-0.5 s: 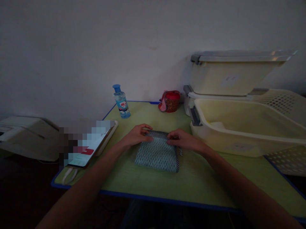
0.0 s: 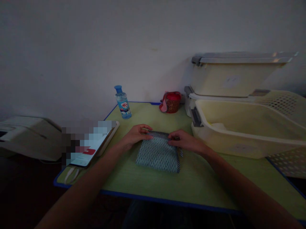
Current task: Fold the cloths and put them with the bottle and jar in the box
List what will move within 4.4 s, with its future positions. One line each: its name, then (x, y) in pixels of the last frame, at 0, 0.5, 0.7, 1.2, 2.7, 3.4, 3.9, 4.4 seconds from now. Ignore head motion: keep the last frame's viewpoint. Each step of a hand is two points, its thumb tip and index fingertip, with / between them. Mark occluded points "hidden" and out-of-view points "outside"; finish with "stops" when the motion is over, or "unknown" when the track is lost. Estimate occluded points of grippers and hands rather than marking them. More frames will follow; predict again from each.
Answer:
grey patterned cloth: (158, 152) (159, 148) (160, 146) (159, 148) (158, 148) stops
left hand: (153, 138)/(152, 130) (153, 131)/(152, 129) (154, 131)/(153, 130) (152, 130)/(153, 132) (152, 134)/(152, 127) (154, 131)/(150, 128) stops
right hand: (167, 143)/(169, 145) (169, 135)/(170, 138) (169, 134)/(169, 136) (170, 133)/(170, 140) (171, 138)/(167, 133) (173, 139)/(172, 135) (173, 138)/(168, 135) (173, 140)/(170, 139)

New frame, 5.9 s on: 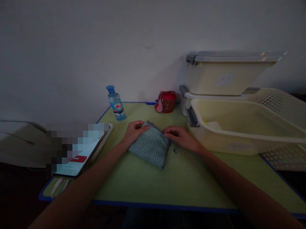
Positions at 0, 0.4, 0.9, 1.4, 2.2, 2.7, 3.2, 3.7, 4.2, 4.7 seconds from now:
grey patterned cloth: (151, 146) (151, 147) (152, 149) (153, 148) (152, 149) (154, 147) (154, 147) (158, 123) (158, 126) (159, 128)
right hand: (164, 134)/(163, 136) (165, 134)/(166, 138) (165, 137)/(166, 139) (164, 134)/(170, 137) (164, 137)/(170, 134) (167, 137)/(170, 133) (166, 135)/(165, 128) (171, 129)/(165, 128) (166, 137)/(163, 137) (165, 137)/(162, 137)

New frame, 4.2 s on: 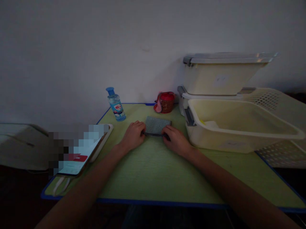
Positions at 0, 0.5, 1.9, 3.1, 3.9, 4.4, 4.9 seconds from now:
grey patterned cloth: (157, 127) (158, 128) (156, 140) stops
left hand: (141, 133)/(144, 134) (157, 138)/(153, 136) (158, 144)/(160, 131) (157, 145)/(153, 128) (159, 144)/(159, 141) (159, 144)/(160, 142) (158, 145)/(158, 147)
right hand: (165, 137)/(161, 137) (163, 137)/(161, 136) (160, 139)/(155, 139) (156, 141)/(155, 130) (158, 141)/(157, 130) (162, 138)/(161, 139) (162, 155)/(163, 147)

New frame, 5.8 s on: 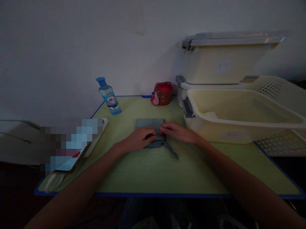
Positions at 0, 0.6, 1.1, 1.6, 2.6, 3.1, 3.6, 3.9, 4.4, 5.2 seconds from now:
left hand: (157, 136)/(153, 141) (153, 129)/(149, 134) (154, 129)/(149, 134) (157, 136)/(154, 137) (159, 140)/(154, 136) (157, 136)/(155, 133) (156, 133)/(156, 132) (157, 134)/(154, 134) (157, 130)/(155, 133) (155, 129)/(155, 133)
right hand: (160, 130)/(163, 136) (165, 133)/(164, 134) (167, 145)/(164, 144) (161, 133)/(162, 134) (159, 133)/(160, 129) (158, 131)/(158, 127) (158, 130)/(158, 123) (158, 130)/(159, 129) (157, 126)/(159, 129) (157, 121)/(160, 132)

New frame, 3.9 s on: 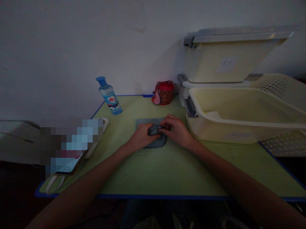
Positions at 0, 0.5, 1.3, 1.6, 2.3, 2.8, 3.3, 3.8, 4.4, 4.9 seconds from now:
left hand: (159, 134)/(156, 133) (158, 129)/(156, 133) (157, 129)/(156, 132) (157, 128)/(155, 133) (163, 136)/(166, 123) (162, 139)/(167, 125) (164, 141)/(167, 126) (164, 144)/(167, 128) (166, 152)/(169, 139) (156, 132)/(155, 120)
right hand: (159, 129)/(161, 128) (158, 126)/(161, 128) (159, 121)/(162, 131) (159, 123)/(158, 134) (163, 118)/(161, 123) (163, 120)/(165, 122) (161, 124)/(162, 121) (165, 121)/(166, 112) (164, 126)/(160, 121) (156, 134)/(153, 121)

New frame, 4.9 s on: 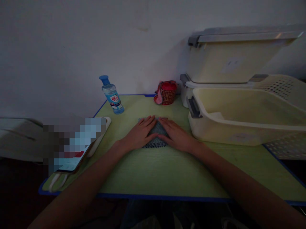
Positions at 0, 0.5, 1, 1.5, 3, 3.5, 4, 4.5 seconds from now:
grey patterned cloth: (154, 133) (154, 133) (154, 133) (154, 133) (161, 132) (155, 137) (157, 136) (157, 122)
left hand: (158, 132)/(158, 120) (160, 136)/(159, 121) (160, 136)/(158, 121) (158, 135)/(158, 121) (152, 137)/(157, 127) (150, 125)/(155, 125) (151, 125)/(155, 125) (151, 118)/(154, 116)

